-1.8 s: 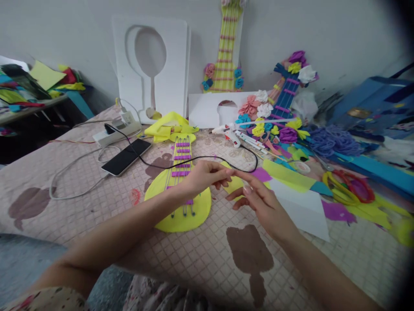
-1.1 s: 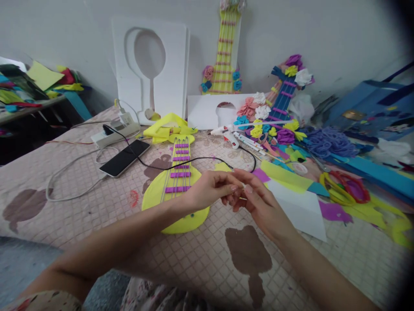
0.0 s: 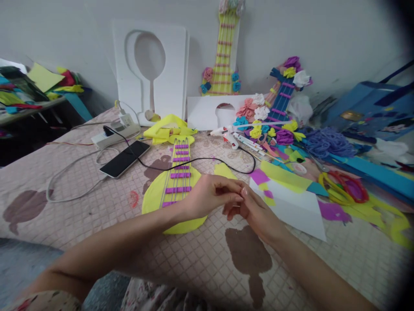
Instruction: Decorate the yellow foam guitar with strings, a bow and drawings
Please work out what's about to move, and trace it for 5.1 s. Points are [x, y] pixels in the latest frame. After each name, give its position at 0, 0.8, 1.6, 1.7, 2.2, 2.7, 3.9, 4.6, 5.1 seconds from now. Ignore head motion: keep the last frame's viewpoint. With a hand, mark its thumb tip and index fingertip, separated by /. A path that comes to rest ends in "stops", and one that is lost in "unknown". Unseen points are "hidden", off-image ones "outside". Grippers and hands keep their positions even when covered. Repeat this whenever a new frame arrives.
left hand: [244, 197]/[245, 200] [233, 192]/[239, 194] [232, 179]/[226, 192] [234, 182]/[231, 189] [232, 185]/[229, 178] [227, 178]/[238, 181] [216, 171]/[218, 162] [224, 167]/[220, 163] [223, 176]/[226, 166]
right hand: [243, 187]/[226, 187] [238, 190]/[224, 197] [240, 188]/[222, 193] [243, 185]/[229, 186] [236, 191]/[234, 187] [242, 188]/[234, 186] [227, 180]/[228, 177] [240, 168]/[234, 171] [237, 173]/[236, 170]

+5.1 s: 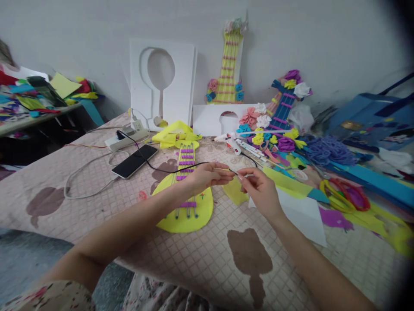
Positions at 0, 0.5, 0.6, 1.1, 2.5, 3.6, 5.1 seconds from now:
left hand: [227, 179]/[229, 170] [229, 172]/[232, 166] [231, 172]/[234, 166] [218, 153]/[231, 164] [237, 178]/[235, 180] [232, 172]/[230, 173] [229, 164]/[235, 165]
right hand: [240, 177]/[239, 174] [245, 177]/[237, 176] [245, 177]/[237, 176] [242, 176]/[241, 180] [248, 171]/[243, 173] [256, 173]/[252, 167] [244, 176]/[240, 175]

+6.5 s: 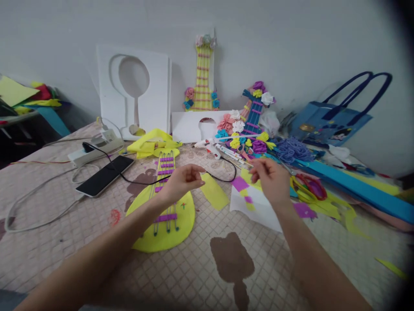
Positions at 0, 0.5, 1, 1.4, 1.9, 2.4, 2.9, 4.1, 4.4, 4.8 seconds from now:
yellow foam guitar with purple frets: [162, 199] [162, 199] [162, 199] [162, 199] [162, 199] [162, 199] [162, 199] [146, 198] [146, 198] [150, 195]
left hand: [208, 186]/[206, 175] [203, 180]/[203, 182] [202, 179]/[201, 187] [208, 220]/[202, 222] [199, 201]/[201, 207] [213, 199]/[213, 198] [229, 198]/[229, 193] [174, 160]/[174, 159] [174, 156]/[177, 154] [171, 151]/[172, 151]
right hand: [254, 163]/[251, 165] [249, 156]/[250, 159] [258, 166]/[256, 165] [256, 176]/[250, 176] [282, 176]/[281, 175] [279, 183]/[278, 182] [275, 199]/[272, 192] [211, 155]/[215, 155] [208, 151]/[211, 151] [207, 154]/[210, 152]

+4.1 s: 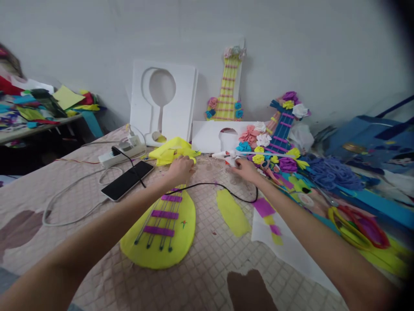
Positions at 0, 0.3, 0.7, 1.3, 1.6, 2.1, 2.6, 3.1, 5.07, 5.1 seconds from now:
yellow foam guitar with purple frets: [164, 214] [162, 210] [166, 203] [174, 232] stops
short yellow crepe paper piece: [233, 213] [233, 213] [233, 213] [233, 213] [233, 213] [233, 213] [233, 213] [239, 217] [232, 237] [232, 237]
red and yellow scissors: [357, 226] [357, 226] [357, 226] [357, 226] [357, 226] [357, 226] [357, 226] [357, 226] [345, 219] [345, 219]
left hand: [193, 171]/[192, 169] [192, 166]/[195, 164] [189, 160]/[191, 160] [204, 166]/[205, 167] [231, 182]/[234, 177] [254, 172]/[260, 173] [236, 207]/[236, 204] [231, 209]/[232, 210] [184, 242]/[204, 225] [188, 242]/[206, 225]
right hand: [230, 168]/[234, 168] [227, 163]/[231, 164] [226, 166]/[229, 165] [276, 179]/[271, 176] [311, 209]/[304, 204] [330, 229]/[321, 224] [311, 230]/[304, 229] [303, 209]/[297, 208] unknown

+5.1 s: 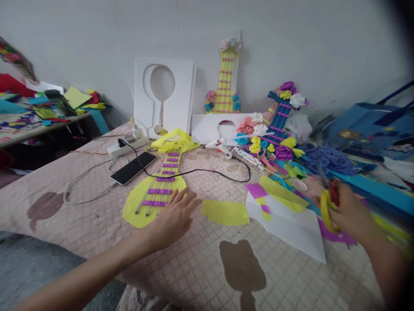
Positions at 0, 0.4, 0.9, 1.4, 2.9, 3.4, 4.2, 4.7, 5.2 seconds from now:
red and yellow scissors: [329, 196] [305, 200] [303, 202] [292, 201] stops
left hand: [186, 216]/[202, 203] [223, 209]/[225, 199] [224, 207]/[223, 205] [223, 191]/[220, 186] [210, 165]/[212, 167] [209, 173]/[210, 178] [208, 178]/[210, 182] [218, 174]/[219, 179] [208, 181]/[209, 183]
right hand: [308, 195]/[319, 190] [292, 201]/[297, 193] [289, 201]/[295, 195] [281, 204]/[285, 198] stops

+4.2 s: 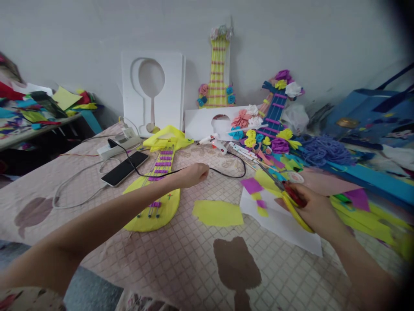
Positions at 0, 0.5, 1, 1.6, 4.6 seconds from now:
short yellow crepe paper piece: [219, 213] [219, 213] [219, 213] [219, 213] [217, 205]
red and yellow scissors: [292, 196] [291, 196] [291, 196] [291, 196] [304, 190]
left hand: [202, 176]/[204, 179] [212, 171]/[214, 176] [202, 179]/[203, 181] [208, 179]/[208, 181] [217, 194]/[215, 189]
right hand: [280, 200]/[281, 189] [278, 200]/[282, 190] [277, 199]/[282, 190] [277, 199]/[282, 190] [293, 190]/[298, 184]

